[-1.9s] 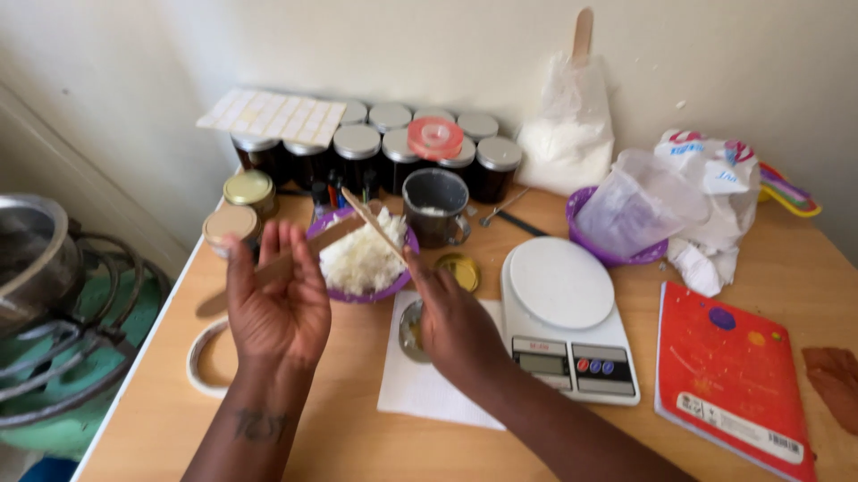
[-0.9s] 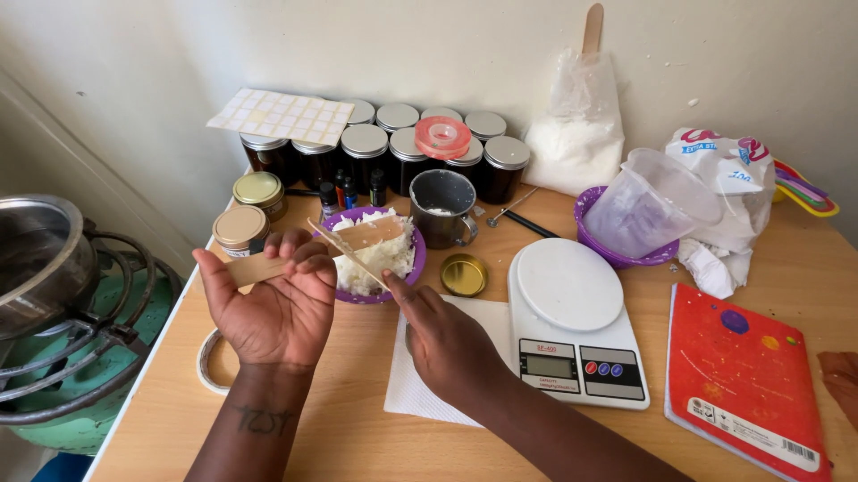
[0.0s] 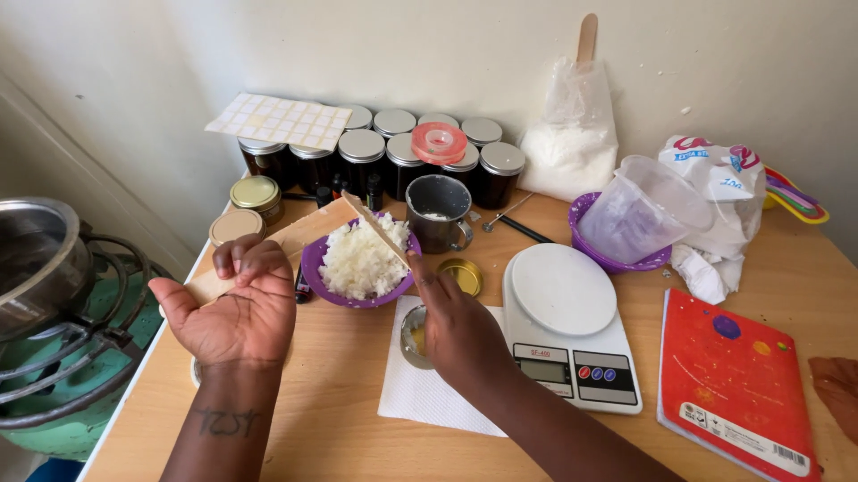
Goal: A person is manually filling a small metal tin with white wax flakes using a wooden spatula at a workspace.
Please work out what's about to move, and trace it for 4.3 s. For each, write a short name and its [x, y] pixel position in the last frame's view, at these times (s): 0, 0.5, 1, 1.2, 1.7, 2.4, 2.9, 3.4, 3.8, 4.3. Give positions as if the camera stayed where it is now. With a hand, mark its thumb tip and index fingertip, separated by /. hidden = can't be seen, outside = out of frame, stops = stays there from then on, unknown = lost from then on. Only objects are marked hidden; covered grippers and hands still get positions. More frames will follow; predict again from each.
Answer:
wooden spatula: [265, 252] [292, 249] [277, 238] [277, 239] [269, 247] [318, 257] [293, 255] [333, 279] [300, 268] [283, 265]
wooden spatula: [399, 254] [370, 272] [420, 247] [415, 253] [418, 261] [416, 263] [406, 270] [415, 263] [409, 271] [424, 242]
left hand: [158, 274]/[218, 276] [175, 267]/[259, 252] [155, 269]/[232, 264] [159, 258]/[231, 261] [192, 247]/[237, 257] [277, 241]/[314, 261] [268, 238]/[303, 256] [319, 259]/[350, 283] [282, 246]/[319, 267] [256, 240]/[292, 265]
right hand: [436, 316]/[412, 253] [417, 326]/[386, 270] [445, 291]/[430, 240] [429, 283]/[435, 246] [427, 288]/[434, 251] [425, 287]/[430, 277] [420, 296]/[426, 296] [427, 289]/[431, 287] [423, 293]/[425, 297] [454, 259]/[435, 290]

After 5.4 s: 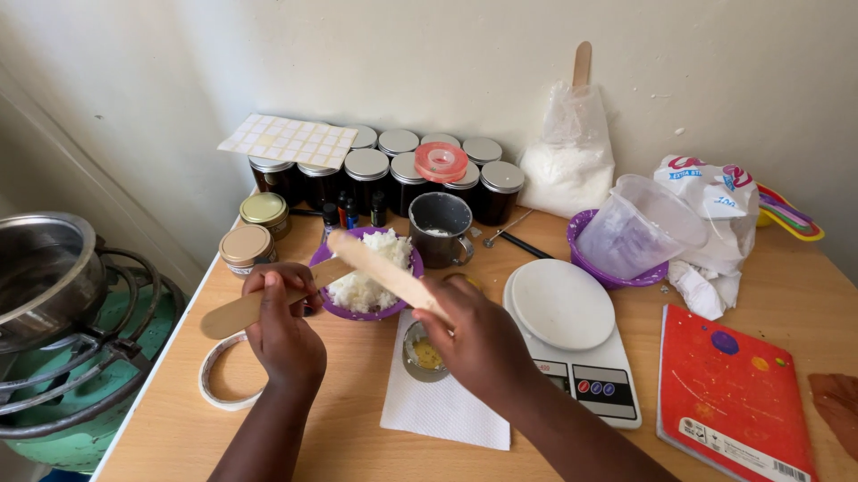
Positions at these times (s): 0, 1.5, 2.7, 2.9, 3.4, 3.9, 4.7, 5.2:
wooden spatula: [284, 293] [316, 302] [451, 301] [466, 284] [514, 278] [515, 301] [519, 300] [510, 303]
wooden spatula: [399, 281] [446, 215] stops
small round metal tin: [428, 349] [428, 349] [438, 346] [450, 348] [448, 340] [468, 362] [476, 383] [476, 396]
left hand: [276, 277]/[295, 292] [320, 286]/[337, 307] [452, 383]/[419, 342] [467, 381]/[429, 346] [465, 361]/[439, 302] [476, 398]/[468, 340] [491, 427]/[475, 378] [488, 443]/[489, 395]
right hand: [424, 312]/[422, 280] [449, 225]/[448, 197] [451, 271]/[444, 277] [467, 244]/[443, 257] [546, 216]/[517, 217] [567, 253]/[527, 276] [579, 231]/[543, 264] [567, 228]/[528, 266]

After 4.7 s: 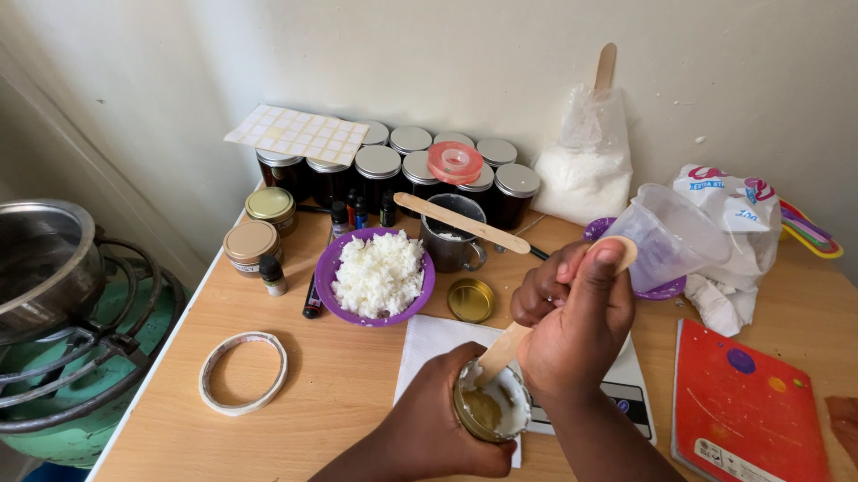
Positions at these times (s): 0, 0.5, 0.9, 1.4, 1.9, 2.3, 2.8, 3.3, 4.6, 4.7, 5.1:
wooden spatula: [547, 319] [537, 321] [522, 334] [553, 312] [559, 317] [549, 324] [541, 326] [528, 335] [570, 309] [566, 313] [567, 317]
small round metal tin: [492, 400] [492, 414] [489, 440] [476, 387] [477, 385] [486, 405] [490, 426] [485, 440] [463, 363] stops
left hand: [508, 448]/[492, 395] [505, 466]/[506, 414] [508, 476]/[529, 431] [463, 430]/[481, 351] [497, 440]/[494, 364] [496, 461]/[493, 399] [518, 466]/[532, 408] [495, 478]/[524, 421] [483, 417]/[479, 338] stops
right hand: [617, 250]/[572, 281] [603, 244]/[556, 281] [588, 243]/[548, 289] [648, 247]/[592, 283] [625, 242]/[581, 279] [618, 253]/[569, 288] [606, 248]/[559, 288] [594, 254]/[546, 297] [650, 263]/[595, 293] [637, 269]/[583, 298] [637, 265]/[584, 298]

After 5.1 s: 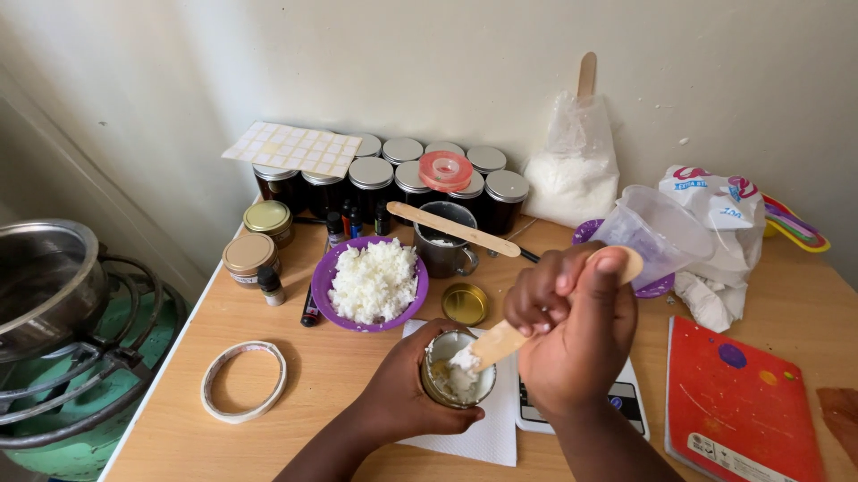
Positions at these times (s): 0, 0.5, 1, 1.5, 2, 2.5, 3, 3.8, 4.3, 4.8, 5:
wooden spatula: [544, 313] [542, 318] [526, 335] [514, 356] [561, 325] [538, 347] [521, 352] [481, 313] [478, 309] [481, 310] [493, 302]
small round metal tin: [459, 368] [471, 388] [480, 431] [484, 451] [468, 389] [477, 425] [476, 448] [436, 379] [436, 359] [446, 365] [450, 354]
left hand: [481, 419]/[470, 340] [490, 439]/[487, 371] [487, 480]/[513, 409] [513, 433]/[509, 369] [477, 458]/[477, 348] [489, 478]/[516, 399] [475, 443]/[481, 430] [416, 417]/[437, 353] [447, 403]/[438, 326] [453, 411]/[452, 364] [466, 397]/[450, 352]
right hand: [606, 262]/[560, 295] [600, 260]/[562, 291] [583, 269]/[539, 304] [581, 274]/[546, 336] [635, 276]/[583, 307] [599, 301]/[552, 326] [586, 294]/[535, 331] [505, 265]/[488, 298] [488, 265]/[479, 298] [496, 263]/[488, 297] [508, 248]/[500, 280]

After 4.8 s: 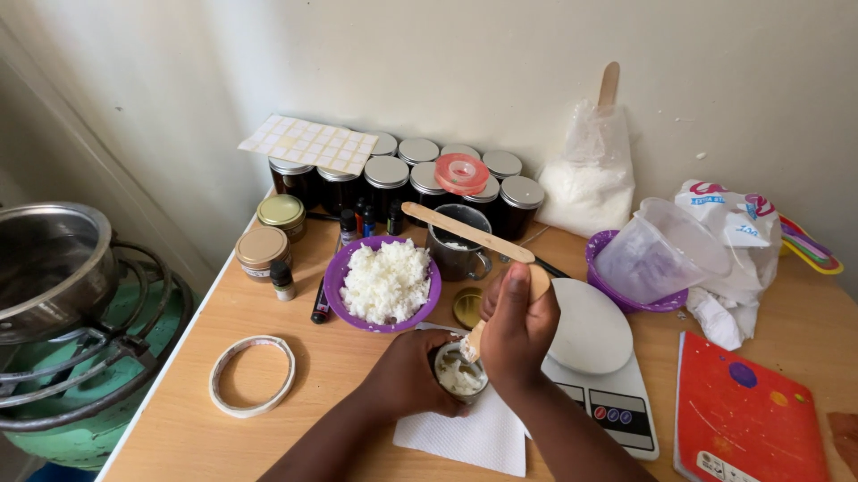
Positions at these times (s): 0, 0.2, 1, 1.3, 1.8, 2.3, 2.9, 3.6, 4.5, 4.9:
wooden spatula: [503, 317] [515, 310] [508, 306] [490, 306] [508, 309] [500, 311] [500, 310] [492, 327] [505, 322] [540, 336]
left hand: [466, 419]/[466, 370] [481, 405]/[464, 357] [477, 413]/[470, 367] [477, 415]/[459, 376] [481, 403]/[461, 368] [482, 420]/[462, 384] [481, 428]/[469, 385] [473, 405]/[452, 373] [467, 398]/[461, 351] [472, 395]/[465, 338]
right hand: [522, 270]/[511, 304] [534, 255]/[524, 288] [529, 252]/[516, 281] [511, 257]/[505, 291] [525, 251]/[512, 283] [516, 261]/[503, 286] [535, 252]/[517, 285] [496, 289]/[482, 311] [493, 295]/[480, 320] [539, 312]/[522, 334]

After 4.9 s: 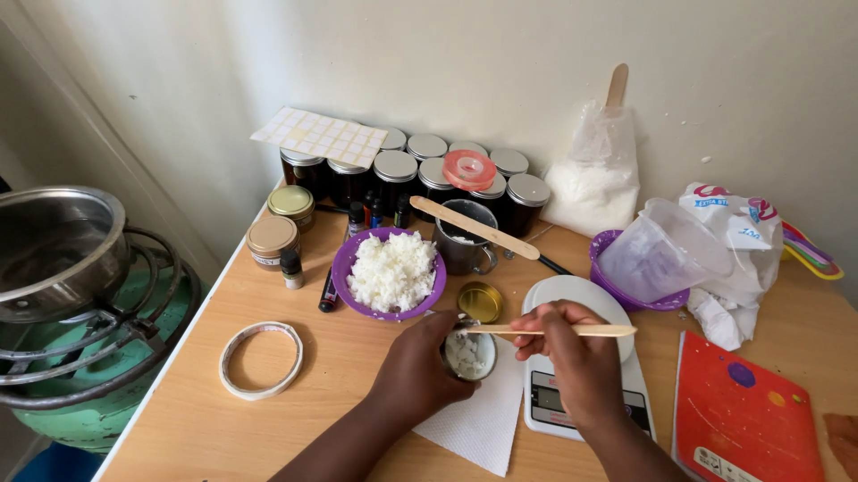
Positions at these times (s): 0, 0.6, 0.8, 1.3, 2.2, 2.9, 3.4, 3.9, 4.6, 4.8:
wooden spatula: [543, 329] [466, 258] [455, 263] [461, 246] [472, 248] [457, 246] [479, 247] [459, 250] [371, 238] [343, 235]
small round metal tin: [468, 352] [403, 241] [390, 239] [391, 239] [394, 232] [377, 213] [372, 225] [461, 350] [454, 358] [454, 358]
left hand: [475, 386]/[469, 330] [391, 260]/[419, 203] [381, 254]/[412, 206] [399, 240]/[419, 215] [391, 230]/[416, 208] [365, 219]/[386, 183] [390, 264]/[368, 207] [474, 395]/[446, 320] [373, 243]/[325, 205] [344, 204]/[285, 167]
right hand: [543, 307]/[525, 328] [455, 244]/[450, 258] [449, 242]/[438, 260] [477, 230]/[461, 240] [472, 229]/[449, 241] [494, 235]/[478, 243] [502, 222]/[483, 238] [470, 237]/[450, 244] [450, 290]/[448, 219] [490, 256]/[484, 224]

